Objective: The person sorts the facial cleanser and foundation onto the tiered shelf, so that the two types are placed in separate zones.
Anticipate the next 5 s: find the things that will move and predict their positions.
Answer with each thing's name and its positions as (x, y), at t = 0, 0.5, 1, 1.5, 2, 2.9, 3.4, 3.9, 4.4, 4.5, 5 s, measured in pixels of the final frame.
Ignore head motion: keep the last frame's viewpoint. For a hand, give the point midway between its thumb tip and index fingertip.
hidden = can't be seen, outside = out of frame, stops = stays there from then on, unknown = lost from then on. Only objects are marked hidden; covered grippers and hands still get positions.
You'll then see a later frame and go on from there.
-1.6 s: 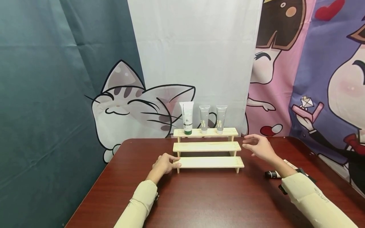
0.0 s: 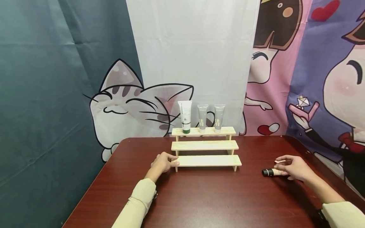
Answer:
slim black foundation tube with beige label: (277, 172) (279, 172) (277, 170) (272, 168) (270, 167) (261, 156) (254, 152) (245, 148) (235, 146) (232, 145) (219, 142)
right hand: (276, 165) (286, 172) (282, 168) (274, 165) (268, 164) (261, 153) (255, 147) (246, 143) (236, 141) (233, 141) (220, 139)

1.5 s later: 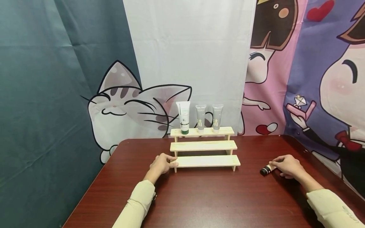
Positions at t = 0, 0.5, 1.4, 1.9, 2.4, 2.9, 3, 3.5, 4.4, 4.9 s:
slim black foundation tube with beige label: (271, 167) (268, 166) (259, 156) (252, 152) (243, 148) (233, 146) (231, 145) (218, 142) (201, 136) (196, 133)
right hand: (272, 164) (266, 164) (260, 153) (253, 147) (245, 143) (235, 141) (231, 141) (219, 139) (201, 135) (196, 133)

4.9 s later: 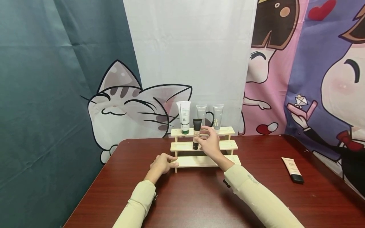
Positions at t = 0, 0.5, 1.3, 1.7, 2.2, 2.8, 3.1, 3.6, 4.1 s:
right hand: (197, 133) (193, 132) (191, 136) (191, 140) (193, 141) (201, 142) (207, 144) (217, 147) (226, 149)

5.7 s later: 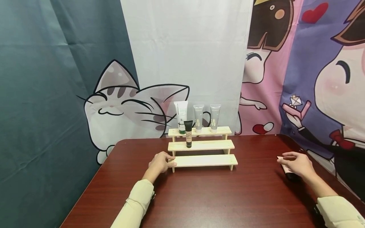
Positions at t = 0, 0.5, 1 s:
wide beige foundation tube with black cap: (287, 169) (276, 163) (266, 157)

